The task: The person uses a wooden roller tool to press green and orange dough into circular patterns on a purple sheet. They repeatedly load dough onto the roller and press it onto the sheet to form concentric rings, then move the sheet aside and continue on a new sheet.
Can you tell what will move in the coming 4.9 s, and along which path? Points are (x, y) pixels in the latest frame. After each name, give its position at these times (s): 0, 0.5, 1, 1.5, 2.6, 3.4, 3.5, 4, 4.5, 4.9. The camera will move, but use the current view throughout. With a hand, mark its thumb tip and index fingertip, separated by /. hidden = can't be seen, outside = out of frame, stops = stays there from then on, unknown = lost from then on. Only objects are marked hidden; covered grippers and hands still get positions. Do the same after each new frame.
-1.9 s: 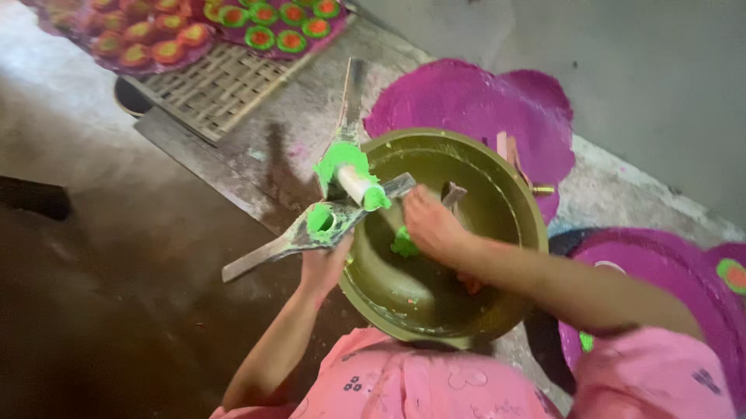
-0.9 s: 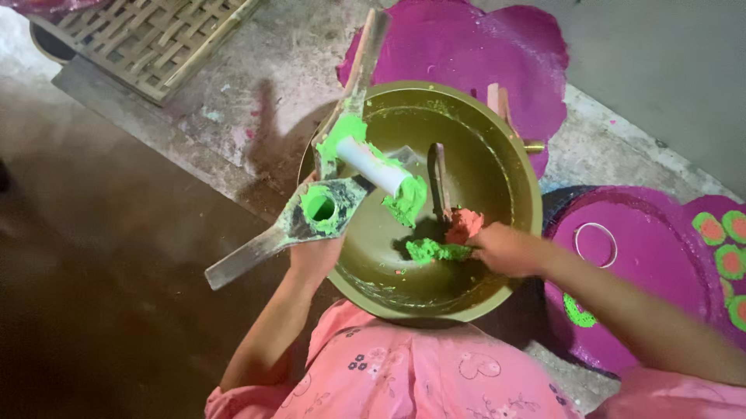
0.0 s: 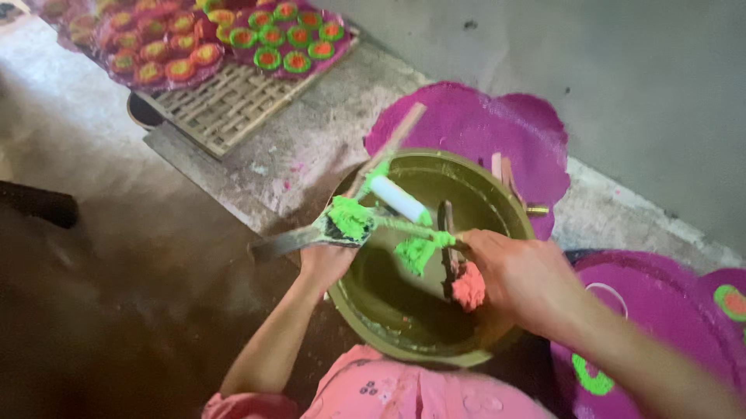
wooden dough press with brass nozzle and green-stained plunger: (358, 209) (375, 189) (395, 214) (380, 226) (355, 198) (333, 163) (324, 165) (508, 296) (546, 416) outside
wooden spatula stick with green dough: (420, 232) (411, 199) (425, 234) (415, 241) (418, 220) (406, 235) (426, 242) (426, 263) stops
left hand: (373, 236)/(366, 211) (372, 213)/(359, 179) (378, 218)/(371, 181) (374, 244)/(372, 207) (371, 219)/(367, 191) (350, 186)/(314, 148) (341, 188)/(317, 154) (462, 338)/(481, 301) (534, 413)/(529, 386) outside/(660, 418)
right hand: (460, 286)/(449, 242) (438, 239)/(424, 233) (437, 244)/(453, 240) (476, 277)/(464, 244) (470, 254)/(451, 219) (438, 265)/(426, 242) (447, 272)/(442, 237) (615, 295)/(552, 220) outside outside

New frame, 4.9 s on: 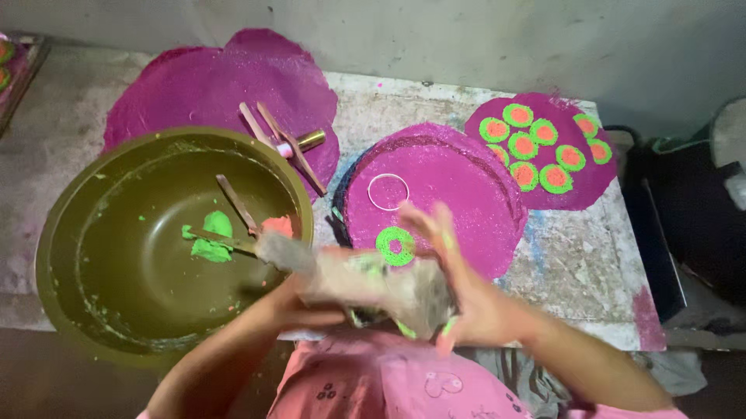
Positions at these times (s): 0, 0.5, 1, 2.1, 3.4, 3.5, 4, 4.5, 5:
wooden dough press with brass nozzle and green-stained plunger: (373, 289) (545, 235) (537, 232) (438, 219) (470, 228) (499, 223) (540, 213) (426, 196) (408, 180)
thin white ring mold: (388, 192) (388, 192) (392, 221) (402, 234) (402, 234) (403, 234) (396, 204) stops
left hand: (388, 305)/(392, 270) (360, 191)/(335, 168) (389, 245)/(389, 231) (358, 172)/(366, 158) (390, 200)/(405, 180) (410, 236)/(401, 185) (399, 234)/(380, 178) (331, 137)/(381, 122) (297, 139)/(352, 117)
right hand: (445, 350)/(419, 225) (602, 296)/(516, 269) (573, 284)/(499, 261) (479, 222)/(470, 262) (522, 233)/(516, 274) (560, 236)/(521, 267) (595, 243)/(524, 258) (466, 203)/(456, 236) (454, 184)/(448, 221)

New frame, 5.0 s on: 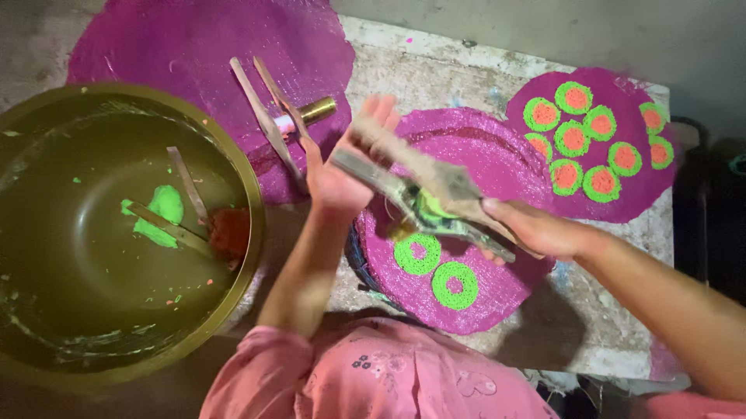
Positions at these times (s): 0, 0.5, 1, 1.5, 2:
wooden dough press with brass nozzle and green-stained plunger: (431, 196) (413, 182) (421, 168) (433, 176) (487, 133)
left hand: (294, 135)/(369, 108) (304, 117)/(333, 129) (328, 98)/(348, 116) (343, 111)/(360, 124) (402, 233)/(416, 164)
right hand: (487, 202)/(470, 241) (453, 189)/(463, 225) (461, 182)/(471, 199) (470, 184)/(487, 205) (533, 190)/(498, 193)

